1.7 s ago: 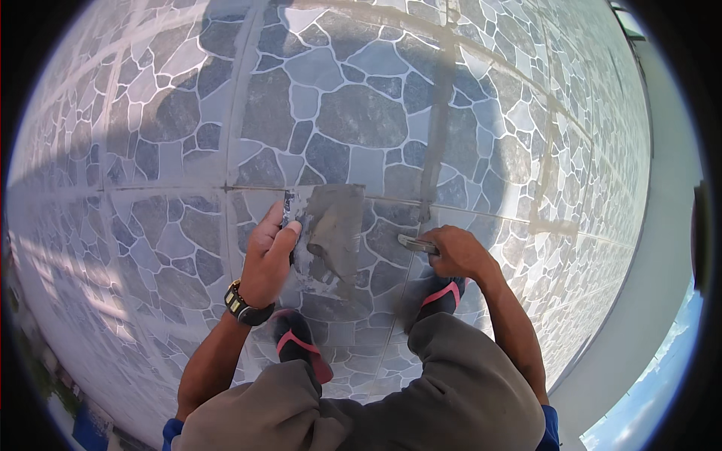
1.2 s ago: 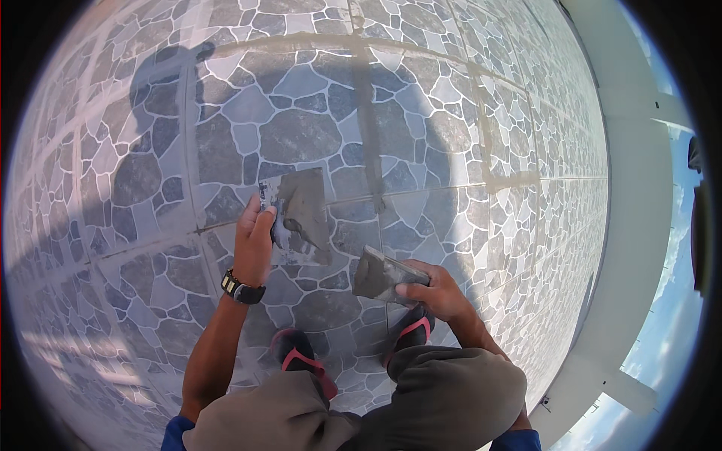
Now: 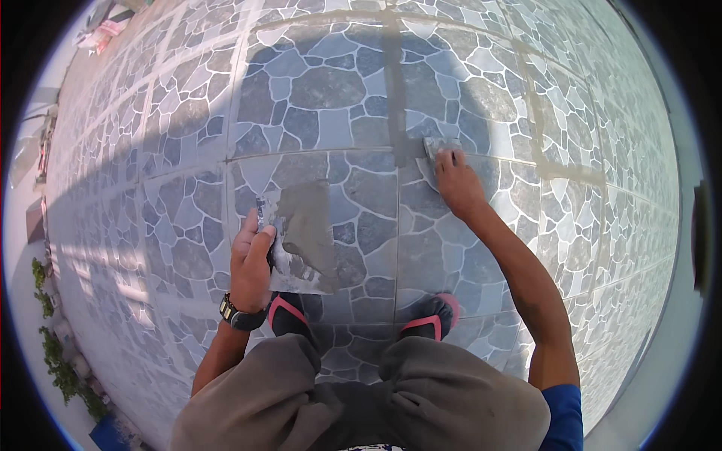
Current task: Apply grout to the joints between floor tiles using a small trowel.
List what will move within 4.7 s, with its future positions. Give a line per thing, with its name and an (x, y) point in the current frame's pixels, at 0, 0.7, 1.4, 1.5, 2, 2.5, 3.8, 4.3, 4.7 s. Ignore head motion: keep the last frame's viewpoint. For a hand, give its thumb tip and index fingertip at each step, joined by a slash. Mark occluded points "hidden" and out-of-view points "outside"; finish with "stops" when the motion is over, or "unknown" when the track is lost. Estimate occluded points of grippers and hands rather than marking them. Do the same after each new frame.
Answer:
wide metal scraper loaded with grout: (297, 237) (347, 220) (364, 183) (361, 183) (361, 180) (359, 206) (363, 234) (338, 238) (313, 239)
small metal grout trowel: (442, 154) (471, 170) (424, 168) (410, 174) (451, 203) (497, 178) (534, 174) (533, 161) (398, 149)
left hand: (268, 230)/(276, 206) (322, 204)/(334, 185) (344, 158)/(358, 150) (348, 158)/(363, 151) (342, 162)/(353, 153) (338, 184)/(354, 172) (337, 210)/(355, 194) (311, 219)/(327, 200) (289, 220)/(305, 201)
right hand: (448, 176)/(444, 161) (478, 192)/(477, 181) (468, 195)/(435, 159) (458, 202)/(420, 167) (489, 215)/(461, 192) (514, 194)/(506, 172) (545, 192)/(542, 170) (528, 163)/(534, 162) (394, 155)/(407, 149)

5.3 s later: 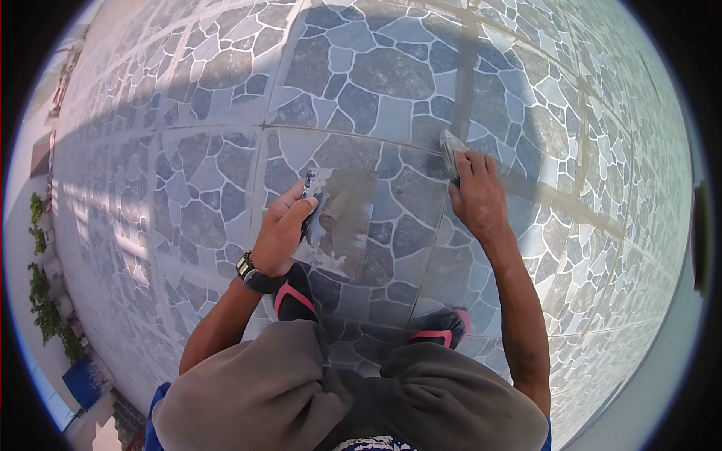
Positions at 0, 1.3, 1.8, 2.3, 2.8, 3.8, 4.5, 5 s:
wide metal scraper loaded with grout: (336, 220) (280, 191) (271, 193) (264, 185) (262, 184) (260, 157) (251, 212) (232, 278)
small metal grout trowel: (453, 154) (378, 138) (396, 152) (383, 148) (392, 152) (308, 122) (300, 157) (295, 115)
left hand: (313, 199)/(330, 183) (248, 181)/(263, 161) (241, 182)/(254, 159) (233, 180)/(245, 161) (235, 176)/(246, 160) (229, 150)/(243, 134) (222, 213)/(234, 195) (207, 279)/(214, 259)
right hand: (454, 183)/(458, 158) (378, 135)/(389, 133) (399, 178)/(397, 158) (375, 168)/(376, 154) (402, 171)/(394, 161) (317, 117)/(316, 111) (335, 155)/(286, 145) (319, 94)/(286, 112)

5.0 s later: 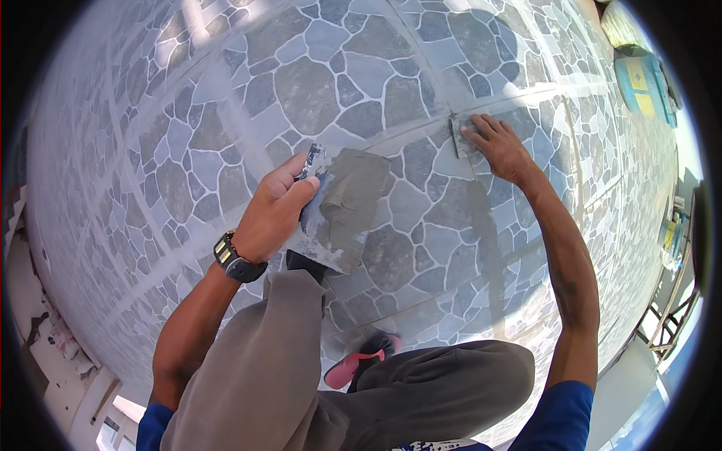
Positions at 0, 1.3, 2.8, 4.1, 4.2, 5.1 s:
wide metal scraper loaded with grout: (341, 206) (321, 224) (441, 218) outside hidden hidden
small metal grout trowel: (466, 134) (464, 129) (511, 258) outside hidden hidden
left hand: (313, 179)/(330, 165) (295, 205)/(311, 181) (429, 251)/(430, 184) outside/(603, 405) unknown
right hand: (493, 148)/(467, 127) (480, 148)/(470, 121) (534, 277)/(512, 248) outside unknown

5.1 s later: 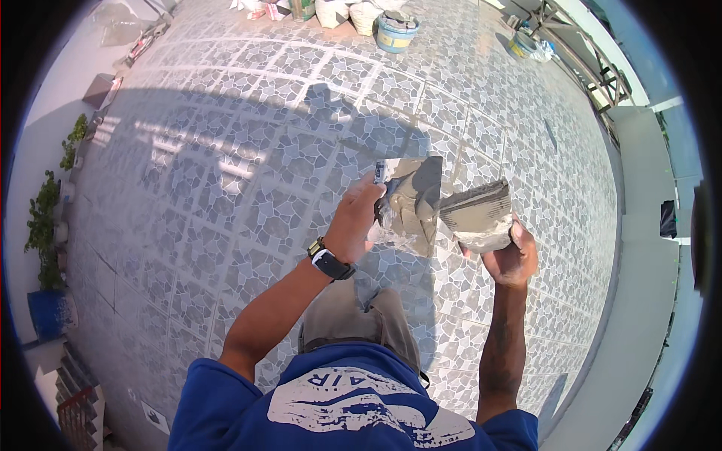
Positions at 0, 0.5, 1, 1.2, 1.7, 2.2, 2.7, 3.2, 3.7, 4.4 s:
wide metal scraper loaded with grout: (407, 204) (409, 334) (377, 403) (344, 418) (333, 421) (365, 442) outside outside outside outside
small metal grout trowel: (479, 216) (483, 367) outside outside outside outside outside outside outside outside
left hand: (389, 228)/(390, 182) (384, 347)/(388, 318) (356, 408)/(362, 387) (323, 414)/(335, 392) (309, 418)/(311, 392) (348, 441)/(357, 428) (352, 449)/outside outside/(366, 445) outside/(366, 431) outside
right hand: (521, 227)/(482, 202) (516, 385)/(490, 350) outside outside outside outside outside outside outside outside

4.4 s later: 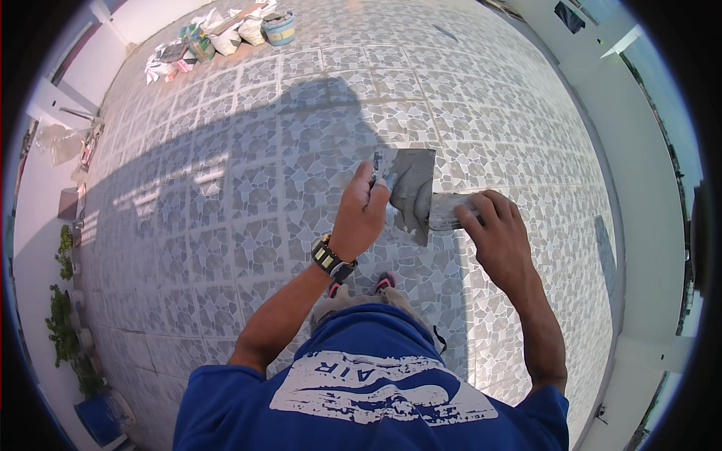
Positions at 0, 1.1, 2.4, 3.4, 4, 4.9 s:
wide metal scraper loaded with grout: (405, 194) (405, 201) (398, 201) (412, 168) (421, 179) (427, 184)
small metal grout trowel: (453, 211) (458, 213) (438, 216) (427, 230) (431, 212) (437, 213)
left hand: (381, 182)/(380, 183) (379, 211)/(378, 183) (374, 186)/(374, 186) (381, 182)/(380, 169) (384, 194)/(401, 172) (384, 202)/(417, 182)
right hand: (478, 228)/(462, 211) (473, 217)/(460, 203) (467, 233)/(450, 212) (438, 240)/(433, 224) (446, 218)/(432, 202) (447, 208)/(431, 186)

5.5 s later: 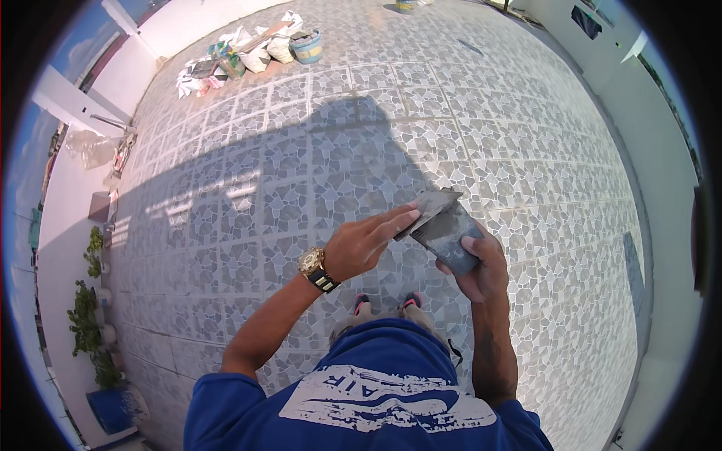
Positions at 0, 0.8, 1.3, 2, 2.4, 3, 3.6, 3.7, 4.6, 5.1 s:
wide metal scraper loaded with grout: (425, 210) (424, 204) (392, 205) (385, 202) (393, 205) (384, 196) (380, 197) (380, 198) (336, 208) (363, 209)
small metal grout trowel: (450, 238) (464, 228) (478, 205) (420, 197) (428, 195) (472, 196) (469, 206) (464, 208) (419, 242) (446, 224)
left hand: (386, 233)/(415, 212) (382, 224)/(417, 209) (371, 220)/(370, 200) (355, 206)/(353, 174) (361, 199)/(358, 175) (351, 190)/(354, 169) (348, 188)/(356, 177) (343, 182)/(354, 174) (311, 201)/(317, 201) (346, 201)/(351, 201)
right hand: (471, 238)/(448, 212) (488, 235)/(457, 204) (500, 220)/(482, 188) (446, 222)/(426, 196) (451, 217)/(436, 199) (482, 218)/(481, 192) (488, 228)/(477, 196) (484, 234)/(470, 198) (440, 250)/(423, 234) (466, 219)/(444, 213)

